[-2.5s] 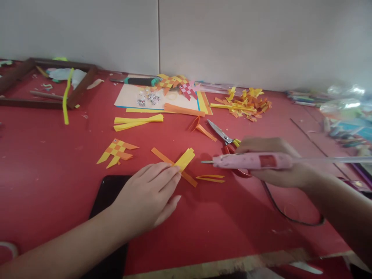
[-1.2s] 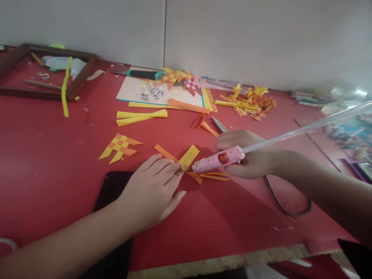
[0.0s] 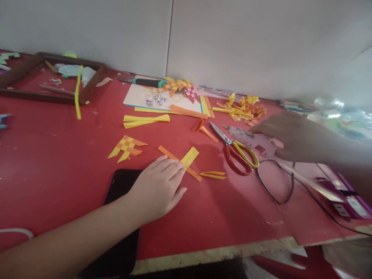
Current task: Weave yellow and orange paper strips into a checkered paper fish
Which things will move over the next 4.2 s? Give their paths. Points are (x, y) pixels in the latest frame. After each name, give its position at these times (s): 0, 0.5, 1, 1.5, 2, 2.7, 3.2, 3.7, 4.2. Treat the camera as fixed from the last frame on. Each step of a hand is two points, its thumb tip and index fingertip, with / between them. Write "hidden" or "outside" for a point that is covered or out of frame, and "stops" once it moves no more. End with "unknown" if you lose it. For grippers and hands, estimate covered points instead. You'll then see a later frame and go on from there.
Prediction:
pink hot glue gun: (260, 144) (250, 144) stops
folded yellow paper strip: (213, 174) (213, 174) (213, 174) (213, 174) (213, 174) (206, 169) hidden hidden hidden
left hand: (184, 186)/(185, 170) (184, 184)/(185, 170) (184, 184)/(187, 167) (184, 184)/(185, 168) (183, 184)/(186, 170) (184, 183)/(187, 169) (184, 183)/(186, 170) (182, 179)/(186, 170) (183, 178)/(187, 171)
right hand: (270, 143)/(251, 138) (228, 152)/(215, 154) (187, 162)/(186, 162) (187, 160)/(185, 162) (205, 173)/(203, 166) (215, 170)/(207, 171) (202, 165)/(193, 161) (198, 165)/(190, 161) (199, 164)/(190, 162)

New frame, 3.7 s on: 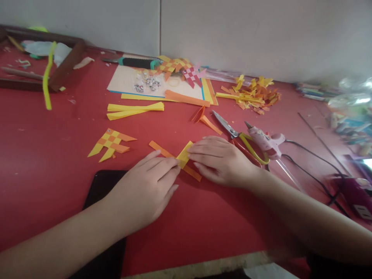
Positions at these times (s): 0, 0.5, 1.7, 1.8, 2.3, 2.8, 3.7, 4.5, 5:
folded yellow paper strip: hidden hidden (201, 164) (197, 162) (195, 158) stops
left hand: (176, 182)/(181, 169) (177, 181)/(183, 171) (175, 181)/(183, 171) (176, 182)/(183, 172) (176, 184)/(182, 170) (176, 184)/(181, 171) (180, 189)/(184, 172) stops
right hand: (196, 163)/(187, 158) (197, 162)/(187, 160) (203, 159)/(202, 163) (201, 157)/(198, 163) (190, 161)/(185, 164) (191, 160)/(183, 165) (189, 160)/(183, 166) (191, 159)/(188, 163) (190, 158)/(188, 162)

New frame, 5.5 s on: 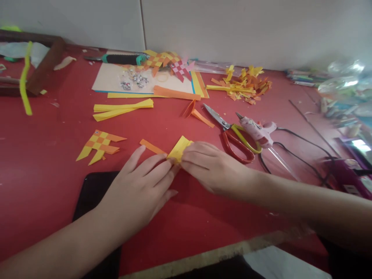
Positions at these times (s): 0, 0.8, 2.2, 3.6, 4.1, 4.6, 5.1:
yellow and orange paper strip weave: (176, 154) (178, 157) (190, 184) stops
left hand: (172, 184)/(179, 168) (174, 186)/(180, 166) (184, 196)/(183, 186) (180, 193)/(180, 188) (180, 192)/(183, 183) (184, 194)/(185, 182) (184, 195)/(185, 184)
right hand: (190, 165)/(182, 166) (189, 173)/(187, 171) (196, 179)/(189, 175) (191, 188)/(183, 171) (191, 181)/(184, 174) (193, 185)/(188, 174) (192, 173)/(188, 173)

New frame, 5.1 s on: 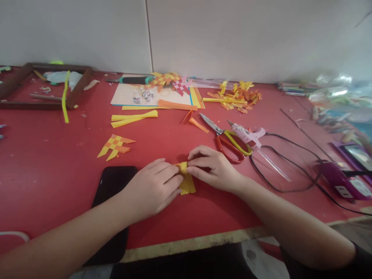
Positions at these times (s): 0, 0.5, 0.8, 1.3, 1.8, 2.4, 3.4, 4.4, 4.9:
yellow and orange paper strip weave: (185, 177) (186, 174) (186, 174) (185, 174) (185, 174) (184, 174) (183, 171) stops
left hand: (181, 186)/(183, 178) (181, 185)/(183, 178) (183, 186)/(179, 182) (179, 170)/(182, 157) (179, 159)/(180, 159) (176, 167)/(180, 159) (173, 174)/(180, 167) (181, 189)/(186, 170) (184, 196)/(185, 169)
right hand: (188, 168)/(185, 169) (187, 162)/(184, 164) (186, 163)/(183, 165) (187, 168)/(183, 167) (185, 170)/(185, 171) (189, 169)/(183, 171) (190, 169)/(186, 172) (194, 170)/(189, 172) (197, 125)/(190, 126)

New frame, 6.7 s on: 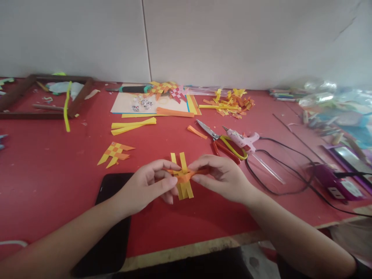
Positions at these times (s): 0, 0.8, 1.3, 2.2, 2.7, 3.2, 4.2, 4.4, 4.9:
folded orange paper strip: (184, 177) (172, 175) (174, 176) (175, 177) (177, 176) (177, 176) (176, 175) stops
left hand: (178, 179)/(179, 173) (169, 177)/(171, 178) (168, 180)/(174, 180) (178, 197)/(179, 179) (180, 198)/(176, 179) (179, 196)/(176, 180) (189, 214)/(182, 179) (189, 214)/(182, 180) (189, 212)/(183, 182)
right hand: (194, 176)/(189, 170) (193, 177)/(186, 178) stops

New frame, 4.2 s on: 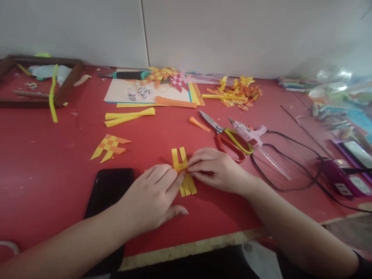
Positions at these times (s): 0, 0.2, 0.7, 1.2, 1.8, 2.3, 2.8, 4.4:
pink hot glue gun: (248, 133) (248, 133) (248, 133) (248, 133) (248, 133) (253, 128) hidden (207, 164)
left hand: (190, 212)/(183, 174) (190, 213)/(182, 175) (191, 210)/(184, 178) (192, 213)/(185, 184) (191, 219)/(185, 182) (188, 232)/(185, 184) (188, 231)/(185, 183) (192, 231)/(180, 187)
right hand: (193, 171)/(187, 173) (193, 172)/(188, 174) (192, 173)/(188, 174) (192, 172)/(188, 173) (254, 133)/(246, 121) (263, 136)/(253, 127) unknown

